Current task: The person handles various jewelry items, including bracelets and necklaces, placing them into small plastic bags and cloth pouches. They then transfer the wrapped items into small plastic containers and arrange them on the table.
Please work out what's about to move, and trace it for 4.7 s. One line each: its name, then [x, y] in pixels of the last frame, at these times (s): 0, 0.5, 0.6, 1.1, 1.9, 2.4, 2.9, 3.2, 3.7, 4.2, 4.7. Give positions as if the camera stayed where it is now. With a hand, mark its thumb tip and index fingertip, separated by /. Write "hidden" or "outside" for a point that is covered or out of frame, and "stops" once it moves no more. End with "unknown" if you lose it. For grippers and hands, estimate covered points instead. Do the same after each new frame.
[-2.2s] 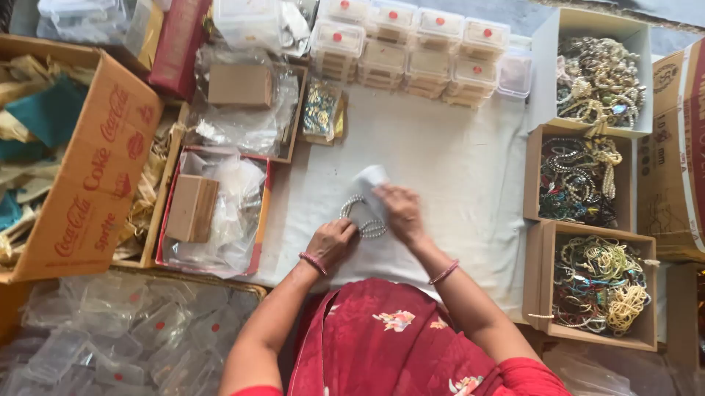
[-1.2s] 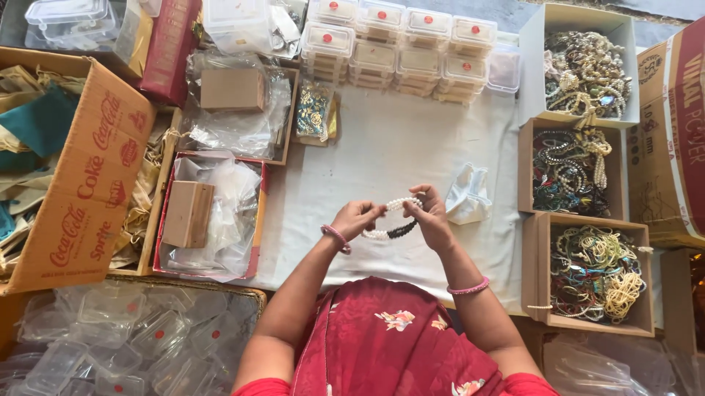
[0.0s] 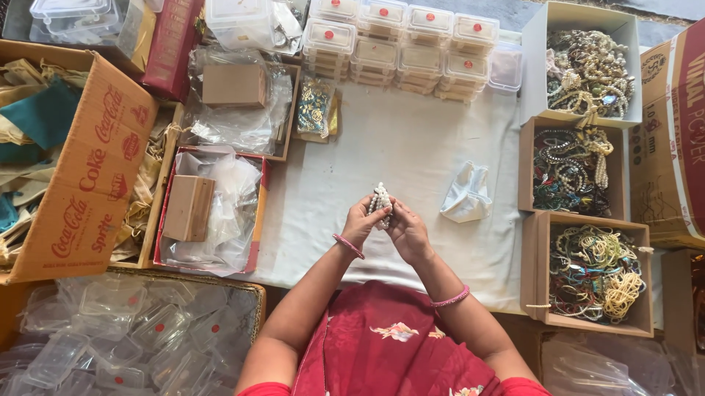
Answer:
black and white bead necklace: [381, 206] [384, 198] [388, 199] [373, 199] [372, 215] [371, 222] [386, 214] [384, 216] stops
brown cardboard card stack: [235, 85] [235, 85] [235, 85] [235, 85] [235, 85] [235, 85] [235, 85] [235, 85] [220, 96] [219, 101] [238, 106]
left hand: [387, 208]/[389, 198] [389, 206]/[381, 195] [396, 204]/[381, 191] [366, 194]/[372, 192] [372, 194]/[381, 203] [370, 200]/[377, 197] [311, 128]/[301, 116] [280, 98]/[256, 70] [261, 71]/[248, 61] [241, 72]/[241, 67] [239, 79]/[234, 79]
right hand: [398, 205]/[385, 196] [384, 217]/[394, 204] [385, 218]/[393, 205] [392, 209]/[391, 199] [376, 217]/[376, 201] [376, 229]/[372, 195] [396, 218]/[389, 206] stops

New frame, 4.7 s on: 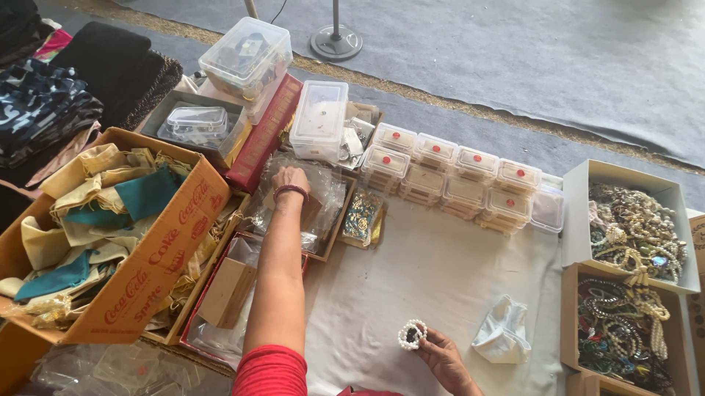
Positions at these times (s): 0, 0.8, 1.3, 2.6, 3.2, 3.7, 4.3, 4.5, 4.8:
black and white bead necklace: [412, 334] [409, 339] [425, 319] [425, 336] [429, 330] [425, 327] [413, 327] [418, 327] [411, 332]
small clear plastic bag: hidden [409, 257] [396, 307] [398, 318] [395, 317] [408, 308] [409, 305] [410, 312] [409, 327]
left hand: [302, 179]/[298, 177] [393, 241]/[389, 222] [388, 302]/[379, 298] [409, 337]/[404, 330] [411, 345]/[422, 328] [415, 352]/[429, 334] [403, 343]/[404, 330] [411, 342]/[411, 336] [407, 298]/[410, 294]
right hand: [423, 340]/[416, 325] [423, 342]/[412, 327] [435, 325]/[432, 312] [432, 344]/[431, 332] [432, 335]/[431, 325] [430, 332]/[437, 333] [416, 335]/[422, 319] [423, 332]/[426, 323] [414, 330]/[422, 316]

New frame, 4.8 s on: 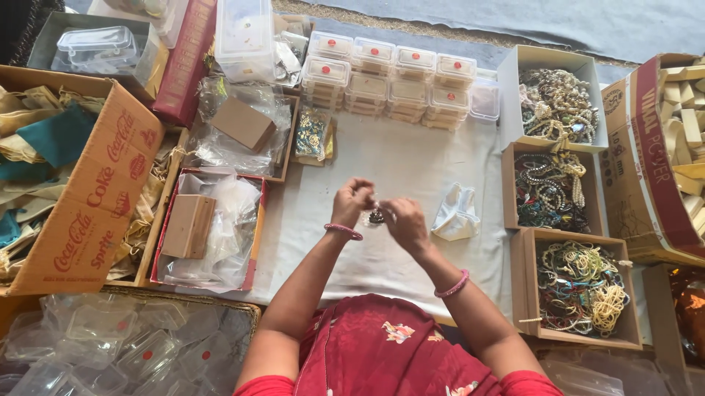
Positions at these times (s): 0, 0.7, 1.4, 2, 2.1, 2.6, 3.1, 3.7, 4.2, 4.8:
black and white bead necklace: [377, 216] [376, 212] [389, 212] [394, 205] [394, 204] [395, 210] [403, 197] [396, 213] [390, 215] [395, 216]
small clear plastic bag: [374, 211] [376, 206] [390, 204] [407, 194] [405, 195] [405, 202] [405, 197] [397, 212] [393, 217] [399, 216]
left hand: [369, 187]/[372, 185] [341, 195]/[348, 191] [373, 197]/[365, 188] [400, 203]/[399, 201] [399, 201]/[399, 202] [390, 200]/[401, 201] [378, 201]/[381, 186] [374, 206]/[389, 197] [385, 218]/[391, 207] [377, 212]/[384, 198]
right hand: [379, 212]/[384, 198] [388, 198]/[399, 189] [408, 197]/[407, 189] [452, 174]/[445, 171] [459, 174]/[459, 162] [468, 178]/[467, 165] [420, 199]/[418, 192] [414, 215]/[418, 204] [410, 211]/[410, 199] [418, 208]/[417, 207]

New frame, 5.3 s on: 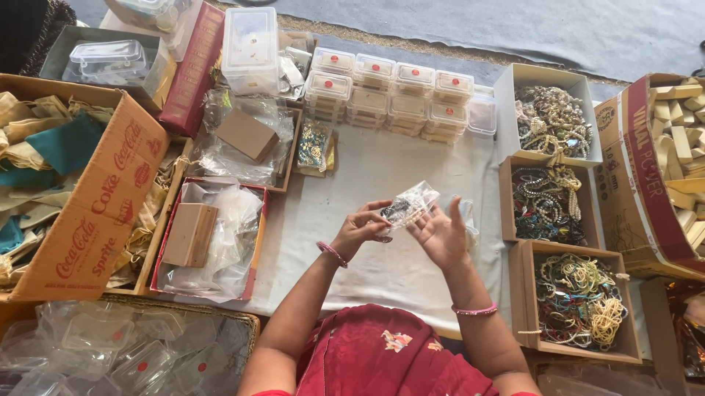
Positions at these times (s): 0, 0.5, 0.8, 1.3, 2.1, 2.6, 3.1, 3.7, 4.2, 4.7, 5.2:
black and white bead necklace: [405, 208] [396, 225] [386, 225] [409, 213] [382, 221] [403, 228] [399, 235] [397, 239] [413, 238] [381, 232] [382, 240]
small clear plastic bag: [409, 206] [396, 224] [386, 224] [410, 213] [382, 224] [403, 230] [399, 237] [398, 241] [412, 241] [380, 233] [382, 242]
beige cloth pouch: hidden hidden hidden hidden hidden hidden outside [280, 130] [338, 194] [348, 211] [353, 214]
left hand: [382, 225]/[388, 225] [401, 236]/[391, 208] [386, 219]/[388, 205] [389, 228]/[387, 205] [336, 223]/[323, 203] [43, 174]/[2, 175] [3, 185]/outside [272, 139]/[264, 111] [354, 224]/[348, 203] [362, 219]/[361, 222] [374, 234]/[373, 229]
right hand: [455, 197]/[418, 193] [406, 216]/[399, 207] [384, 240]/[384, 211] [405, 219]/[411, 200] [390, 224]/[384, 210] [412, 229]/[410, 220] [408, 235]/[404, 226] [406, 240]/[401, 231] [422, 243]/[421, 232] [385, 238]/[390, 228] [384, 237]/[387, 236]

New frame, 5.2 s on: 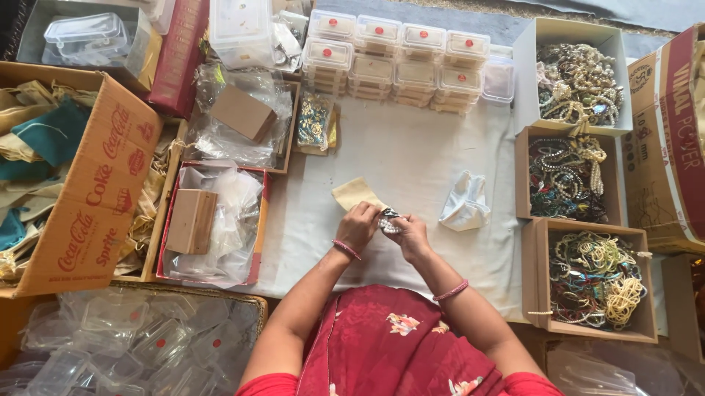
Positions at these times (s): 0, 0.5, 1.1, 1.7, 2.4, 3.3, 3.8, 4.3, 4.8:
beige cloth pouch: [358, 197] [354, 205] [371, 191] [391, 203] [389, 197] [381, 191] stops
left hand: [380, 217]/[379, 212] [378, 217]/[375, 212] [387, 225]/[393, 217] [384, 227]/[377, 216] [371, 222]/[371, 212] [370, 220]/[369, 211] [373, 217]/[370, 213] [374, 221]/[372, 216] [375, 212]/[372, 199]
right hand: [392, 219]/[395, 217] [383, 220]/[388, 220] [393, 222]/[395, 223] [401, 221]/[408, 223] [389, 226]/[382, 212] [385, 212]/[381, 201] [380, 203]/[381, 192] [384, 199]/[382, 188] [378, 212]/[377, 186]

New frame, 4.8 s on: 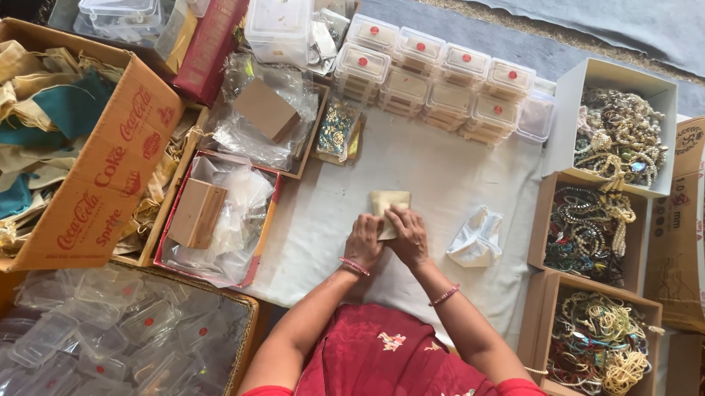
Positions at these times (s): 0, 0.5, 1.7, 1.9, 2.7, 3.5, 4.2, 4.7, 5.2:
beige cloth pouch: [389, 212] [388, 212] [383, 209] [382, 207] [384, 215] [385, 242] [391, 252] [387, 248] [385, 253]
left hand: [381, 235]/[380, 221] [376, 229]/[376, 210] [375, 239]/[366, 203] [371, 242]/[362, 207] [359, 228]/[360, 223] [382, 232]/[381, 225] [394, 245]/[394, 234] stops
right hand: [384, 236]/[387, 210] [386, 237]/[394, 212] [365, 227]/[373, 196] [365, 223]/[373, 192] [376, 253]/[379, 221] [401, 235]/[399, 232] [401, 239]/[399, 231] [401, 248]/[394, 240] [395, 252]/[389, 245]

